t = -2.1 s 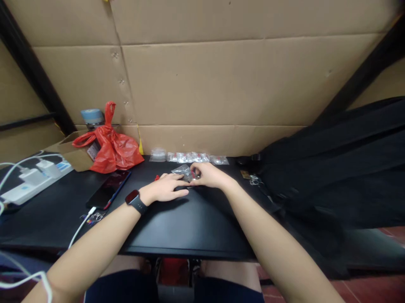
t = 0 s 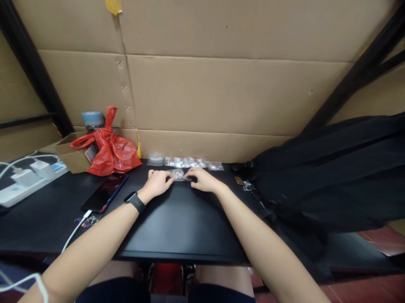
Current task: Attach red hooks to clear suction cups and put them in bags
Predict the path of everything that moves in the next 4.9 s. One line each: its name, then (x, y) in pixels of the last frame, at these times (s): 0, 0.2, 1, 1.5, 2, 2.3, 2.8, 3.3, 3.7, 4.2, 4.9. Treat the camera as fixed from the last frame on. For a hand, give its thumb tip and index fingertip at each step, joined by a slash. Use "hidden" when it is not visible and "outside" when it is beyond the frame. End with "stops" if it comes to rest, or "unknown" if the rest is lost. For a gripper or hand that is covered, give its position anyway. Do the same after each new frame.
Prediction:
small clear plastic bag: (179, 175) (178, 176) (173, 175) (202, 157) (206, 162) stops
clear suction cup with red hook: (178, 174) (179, 175) (174, 175) (203, 156) (207, 162) hidden hidden hidden hidden hidden hidden
clear suction cup: hidden hidden hidden (204, 179) (204, 179) (204, 179) (203, 177) (193, 171) (177, 168) (176, 169) (187, 186)
small red hook: hidden hidden hidden hidden (156, 184) (157, 184) (158, 185) (167, 178) (174, 169) (174, 170) (188, 185)
left hand: (174, 178)/(174, 181) (171, 178)/(171, 174) (169, 178)/(170, 179) (167, 171)/(167, 174) (160, 175)/(161, 176) (159, 182)/(159, 181) (158, 188)/(158, 187) (169, 179)/(166, 179) (176, 171)/(172, 166) (174, 170)/(169, 164) (158, 179)/(160, 178)
right hand: (190, 184)/(183, 180) (185, 179)/(186, 182) (180, 177)/(176, 177) (205, 162)/(205, 158) (213, 166)/(212, 166) (212, 169)/(210, 168) (203, 184)/(200, 176) (192, 177)/(191, 167) (177, 178)/(178, 165) (175, 174)/(177, 170) (189, 183)/(193, 185)

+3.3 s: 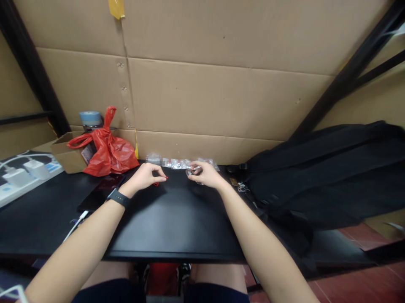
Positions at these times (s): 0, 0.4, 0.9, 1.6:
clear suction cup: (190, 173) (175, 170) (174, 170) (184, 187)
small red hook: (165, 178) (172, 170) (172, 171) (186, 186)
left hand: (167, 179)/(164, 180) (174, 172)/(170, 167) (173, 171)/(167, 165) (156, 179)/(157, 179)
right hand: (190, 178)/(189, 168) (175, 179)/(176, 166) (173, 175)/(175, 171) (187, 183)/(190, 186)

